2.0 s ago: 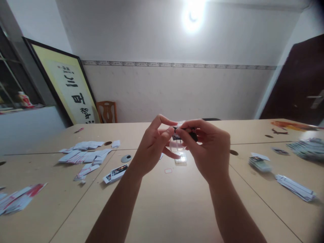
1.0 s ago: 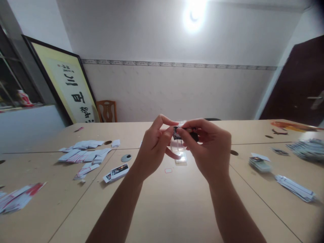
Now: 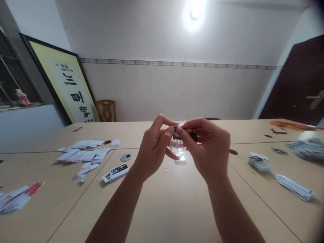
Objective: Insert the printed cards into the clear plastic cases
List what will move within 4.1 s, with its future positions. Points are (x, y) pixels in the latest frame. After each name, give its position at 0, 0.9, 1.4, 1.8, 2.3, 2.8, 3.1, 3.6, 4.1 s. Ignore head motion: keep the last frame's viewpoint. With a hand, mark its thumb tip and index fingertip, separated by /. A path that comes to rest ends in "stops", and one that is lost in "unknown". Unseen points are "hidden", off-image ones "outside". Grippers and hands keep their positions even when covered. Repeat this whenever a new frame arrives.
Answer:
clear plastic case: (178, 142) (182, 142) (179, 141) (176, 139) (173, 137) (172, 135) (172, 136) (177, 137) (178, 138)
black printed card: (185, 133) (187, 133) (185, 132) (183, 130) (179, 129) (174, 126) (174, 126) (177, 127) (178, 127)
left hand: (176, 127)/(176, 129) (186, 139)/(180, 128) (181, 129)/(177, 128) (176, 125)/(174, 127) (173, 123)/(172, 127) (169, 119)/(165, 124) (168, 119)/(164, 124) (172, 120)/(167, 125) (173, 121)/(169, 125)
right hand: (180, 131)/(182, 133) (183, 130)/(185, 132) (179, 128)/(181, 130) (176, 128)/(178, 129) (176, 127)/(177, 127) (176, 125)/(184, 129) (182, 123)/(186, 128) (186, 122)/(189, 129) (187, 123)/(191, 130)

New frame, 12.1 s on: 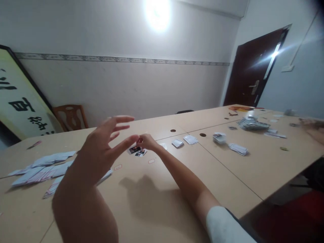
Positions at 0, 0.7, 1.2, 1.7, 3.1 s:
folded printed card with white back: (139, 144) (135, 127) (141, 130) (141, 129) (146, 129)
left hand: (140, 135)/(132, 123) (144, 127)/(136, 125) (146, 133)/(140, 127) (144, 130)/(137, 132) (141, 136)/(134, 137)
right hand: (135, 145)/(137, 145) (133, 125)/(139, 127) (136, 132)/(142, 130) (142, 127)/(147, 127) (152, 127)/(161, 126)

